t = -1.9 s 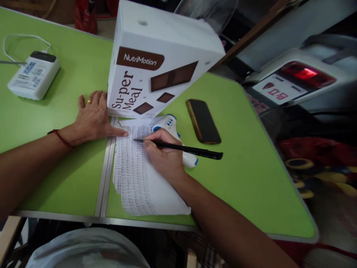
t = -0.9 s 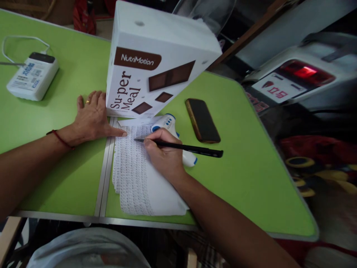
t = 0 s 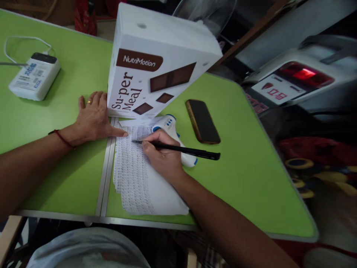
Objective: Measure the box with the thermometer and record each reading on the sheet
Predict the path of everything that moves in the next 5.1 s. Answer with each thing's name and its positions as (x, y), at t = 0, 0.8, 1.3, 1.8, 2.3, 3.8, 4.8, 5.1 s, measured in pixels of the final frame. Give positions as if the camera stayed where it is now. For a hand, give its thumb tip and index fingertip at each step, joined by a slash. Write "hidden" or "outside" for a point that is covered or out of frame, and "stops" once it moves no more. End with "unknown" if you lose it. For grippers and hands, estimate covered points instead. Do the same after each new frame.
white NutriMotion Super Meal box: (158, 66) (158, 66) (158, 66) (158, 66) (158, 66) (158, 66) (149, 70) (146, 71)
black pen: (177, 149) (179, 148) (183, 146) (183, 147) (178, 149) (183, 148) (159, 167) (161, 155)
white and blue infrared thermometer: (174, 136) (174, 136) (174, 136) (174, 136) (174, 136) (174, 136) (174, 136) (167, 133)
right hand: (144, 143)/(145, 146) (146, 142)/(147, 146) (149, 142)/(149, 146) (149, 143)/(149, 146) (144, 144)/(145, 147) (149, 143)/(149, 147) (146, 147)/(133, 145) (161, 140)/(168, 130)

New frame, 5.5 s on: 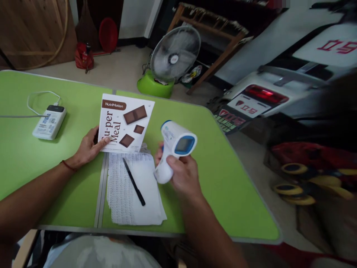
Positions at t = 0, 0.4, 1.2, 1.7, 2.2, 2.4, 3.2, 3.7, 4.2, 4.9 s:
white NutriMotion Super Meal box: (124, 123) (124, 123) (124, 123) (124, 122) (126, 122) (126, 122) (126, 113) (127, 112) (133, 112) (136, 114)
black pen: (134, 182) (134, 182) (134, 182) (134, 182) (134, 182) (134, 182) (134, 182) (133, 166) (152, 163) (151, 163)
white and blue infrared thermometer: (173, 148) (143, 149) (133, 155) (132, 155) (133, 156) (133, 156) (150, 151) stops
left hand: (110, 138)/(109, 129) (113, 143)/(110, 131) (112, 142)/(110, 131) (113, 141)/(111, 133) (113, 142)/(111, 132) (114, 142)/(110, 131) (108, 135)/(98, 124) (108, 140)/(98, 128) (113, 138)/(106, 123) (120, 161)/(106, 129)
right hand: (160, 155)/(156, 150) (137, 153)/(133, 153) (127, 160)/(126, 160) (124, 159)/(124, 161) (126, 161)/(126, 163) (126, 161)/(127, 164) (144, 159)/(147, 153) (139, 159)/(133, 151) (141, 157)/(136, 154) (132, 161)/(132, 160)

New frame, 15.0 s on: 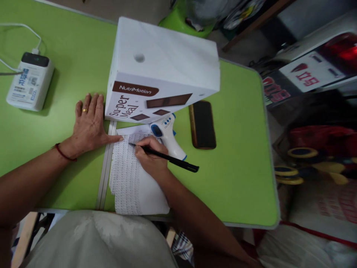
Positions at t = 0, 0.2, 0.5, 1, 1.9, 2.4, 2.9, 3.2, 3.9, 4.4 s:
white NutriMotion Super Meal box: (157, 71) (157, 71) (157, 71) (157, 71) (157, 71) (157, 71) (146, 79) (146, 88) (147, 92) (148, 92)
black pen: (164, 156) (165, 155) (165, 156) (165, 156) (168, 156) (143, 169) (137, 172) stops
white and blue infrared thermometer: (168, 135) (168, 135) (168, 135) (168, 135) (168, 135) (168, 135) (163, 128) (231, 126) (164, 127) (166, 126)
right hand: (138, 146)/(137, 149) (139, 145)/(138, 148) (138, 146)/(138, 148) (139, 146)/(138, 148) (141, 145)/(141, 149) (135, 151)/(123, 150) (161, 138)/(167, 131) (182, 143)/(184, 129) (144, 140)/(139, 141) (150, 140)/(138, 138)

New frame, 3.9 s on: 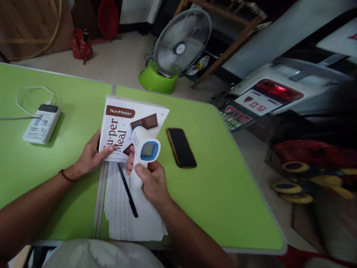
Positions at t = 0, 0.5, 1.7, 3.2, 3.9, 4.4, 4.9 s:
white NutriMotion Super Meal box: (132, 129) (133, 129) (133, 129) (133, 129) (133, 129) (126, 117) (133, 114)
white and blue infrared thermometer: (142, 154) (143, 154) (142, 155) (140, 156) (141, 156) (153, 156) (157, 158)
left hand: (115, 147)/(114, 137) (116, 147)/(113, 138) (116, 148)/(114, 136) (116, 150)/(114, 137) (117, 153)/(112, 135) (110, 142)/(102, 124) (111, 144)/(102, 123)
right hand: (132, 164)/(130, 165) (135, 164)/(129, 163) (135, 166)/(128, 165) (135, 169)/(128, 167) (134, 171)/(128, 166) (153, 166)/(153, 156) (144, 167)/(145, 162)

